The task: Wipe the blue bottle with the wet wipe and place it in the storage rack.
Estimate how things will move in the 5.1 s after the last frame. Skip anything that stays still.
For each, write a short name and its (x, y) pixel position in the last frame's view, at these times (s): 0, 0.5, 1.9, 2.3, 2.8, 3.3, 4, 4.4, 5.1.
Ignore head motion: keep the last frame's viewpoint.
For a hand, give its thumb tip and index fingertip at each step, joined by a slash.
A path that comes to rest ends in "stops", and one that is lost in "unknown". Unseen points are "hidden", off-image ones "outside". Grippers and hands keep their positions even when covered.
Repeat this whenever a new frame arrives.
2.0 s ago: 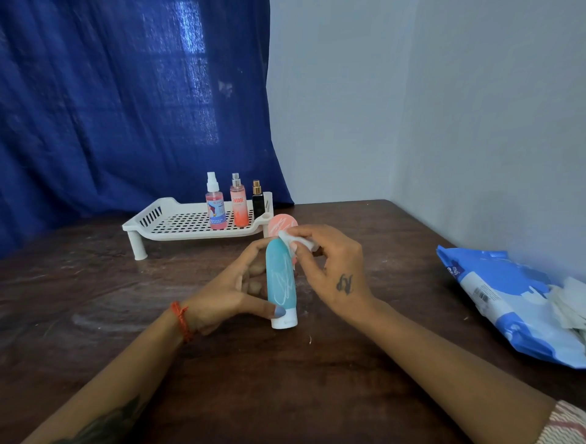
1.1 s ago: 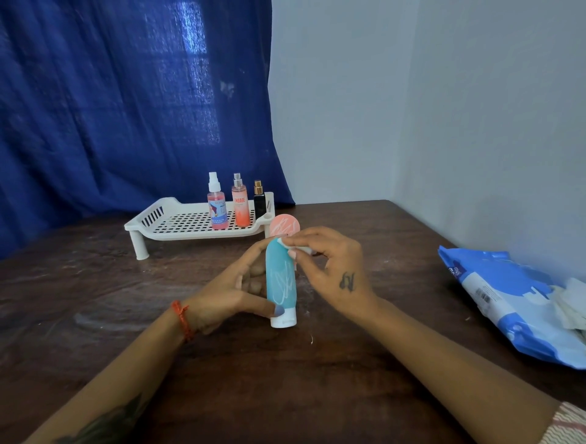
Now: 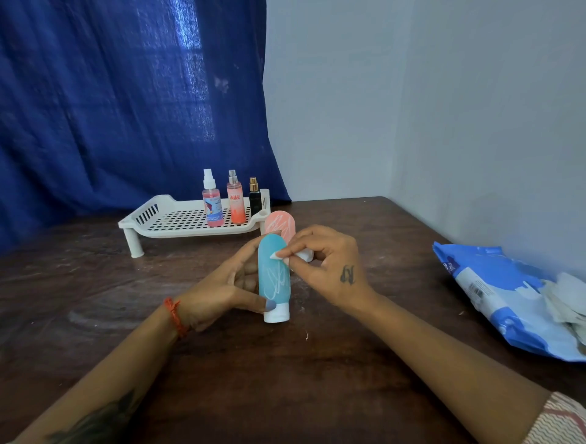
white wet wipe: (290, 256) (293, 257) (297, 258) (296, 280) (294, 283) (295, 274) (291, 268) (288, 270) (286, 280)
left hand: (274, 308)/(281, 238) (272, 306)/(279, 238) (272, 303)/(278, 234) (271, 304)/(277, 234) (271, 302)/(271, 231) stops
right hand: (283, 253)/(280, 246) (281, 253)/(283, 248) (286, 251)/(286, 246) (286, 271)/(288, 272) (282, 278)/(283, 278) (281, 274)/(281, 273) (278, 267)/(279, 263) (278, 269)/(278, 263) (280, 276)/(272, 269)

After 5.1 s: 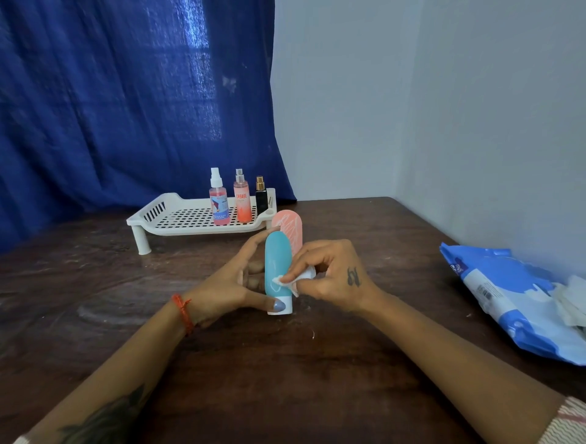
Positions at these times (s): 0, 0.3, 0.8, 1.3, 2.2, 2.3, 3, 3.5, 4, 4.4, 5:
blue squeeze bottle: (277, 271) (279, 273) (281, 274) (279, 271) (283, 274) (283, 273) (275, 269) (280, 271) (270, 251) (263, 244) (259, 234)
white wet wipe: (293, 279) (294, 252) (291, 251) (280, 269) (311, 249) (310, 257) (280, 285) (297, 287) (300, 253) (283, 263) (282, 278)
left hand: (280, 306)/(281, 229) (283, 306)/(283, 230) (282, 307)/(285, 230) (280, 307)/(285, 231) (283, 309)/(287, 233) (284, 310)/(285, 232) (283, 308)/(282, 226) (285, 309)/(281, 228) (274, 286)/(263, 212) (279, 282)/(254, 209) (282, 269)/(241, 196)
right hand: (287, 275)/(279, 268) (285, 255)/(282, 237) (290, 250)/(285, 238) (283, 277)/(272, 268) (301, 243)/(297, 233) (302, 247)/(300, 238) (287, 292)/(273, 287) (304, 283)/(293, 285) (295, 253)/(296, 245) (290, 260)/(286, 255) (281, 276)/(268, 265)

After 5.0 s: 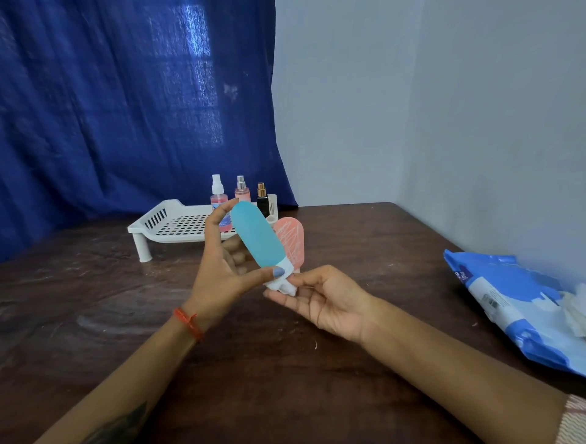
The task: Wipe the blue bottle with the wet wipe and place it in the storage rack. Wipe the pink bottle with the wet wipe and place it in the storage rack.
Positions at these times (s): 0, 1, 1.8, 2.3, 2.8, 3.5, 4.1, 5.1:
blue squeeze bottle: (260, 242) (247, 241) (246, 246) (243, 238) (198, 186) (194, 205) stops
white wet wipe: (284, 287) (283, 299) stops
left hand: (283, 278)/(242, 203) (270, 271)/(232, 198) (257, 274)/(226, 209) (265, 267)/(212, 200) (218, 254)/(174, 207) (220, 251)/(182, 209) (218, 248)/(181, 207) (251, 245)/(213, 206)
right hand: (282, 285)/(270, 273) (276, 303)/(272, 285) (234, 221)/(250, 214) (237, 215)/(239, 208) (197, 166)/(191, 161) (190, 189)/(183, 185) (184, 190)/(178, 180) (275, 230)/(273, 203)

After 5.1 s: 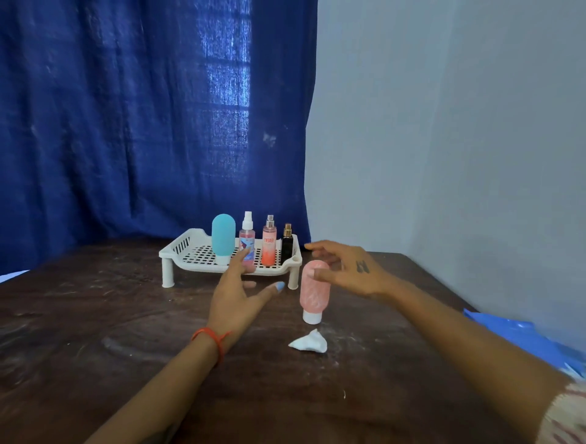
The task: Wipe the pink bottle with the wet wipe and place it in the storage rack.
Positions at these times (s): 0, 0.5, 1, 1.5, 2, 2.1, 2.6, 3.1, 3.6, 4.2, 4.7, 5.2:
pink squeeze bottle: (315, 291) (325, 281) (302, 300) (281, 291) (294, 299) (299, 303) (306, 310) stops
white wet wipe: (310, 342) (310, 342) (310, 342) (309, 346) (329, 287) (324, 286) (330, 285) (328, 285) (328, 284) (327, 281) (325, 282) (317, 284)
left hand: (283, 283)/(250, 242) (305, 309)/(286, 259) (310, 332)/(302, 273) (295, 311)/(272, 263) (303, 323)/(287, 265) (308, 327)/(296, 267) (315, 340)/(306, 268) stops
right hand: (307, 272)/(304, 245) (320, 281)/(334, 250) (301, 302)/(310, 269) (303, 339)/(301, 329) (330, 280)/(326, 272) (327, 279)/(325, 264) (324, 282)/(323, 271) (321, 285)/(320, 274) (324, 283)/(322, 272) (323, 280)/(322, 270) (323, 285)/(321, 275) (322, 289)/(320, 282)

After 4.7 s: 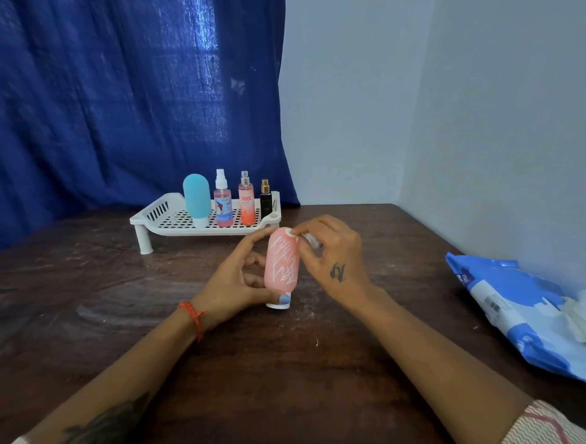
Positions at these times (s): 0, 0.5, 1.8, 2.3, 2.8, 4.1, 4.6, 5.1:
white wet wipe: (300, 236) (291, 239) (283, 240) (264, 246) (267, 237) (279, 243) (290, 243) (296, 243)
right hand: (296, 239)/(295, 229) (295, 243)/(293, 236) (292, 249)/(288, 237) (280, 269)/(268, 245) (282, 268)/(271, 238) (291, 250)/(283, 240) (293, 250)/(287, 237) (295, 247)/(291, 238)

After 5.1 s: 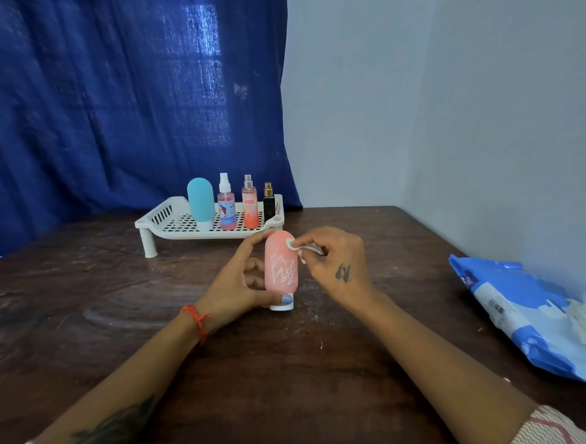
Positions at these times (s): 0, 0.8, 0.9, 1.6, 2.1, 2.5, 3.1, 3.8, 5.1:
white wet wipe: (299, 246) (290, 262) (296, 262) (302, 259) (301, 263) (284, 261) (275, 261) (273, 267) hidden
right hand: (299, 250)/(295, 241) (297, 263)/(290, 259) (299, 263)/(292, 259) (302, 261)/(296, 256) (300, 265)/(294, 264) (293, 268)/(284, 262) (288, 270)/(277, 264) (288, 275)/(277, 269) (287, 294)/(269, 275)

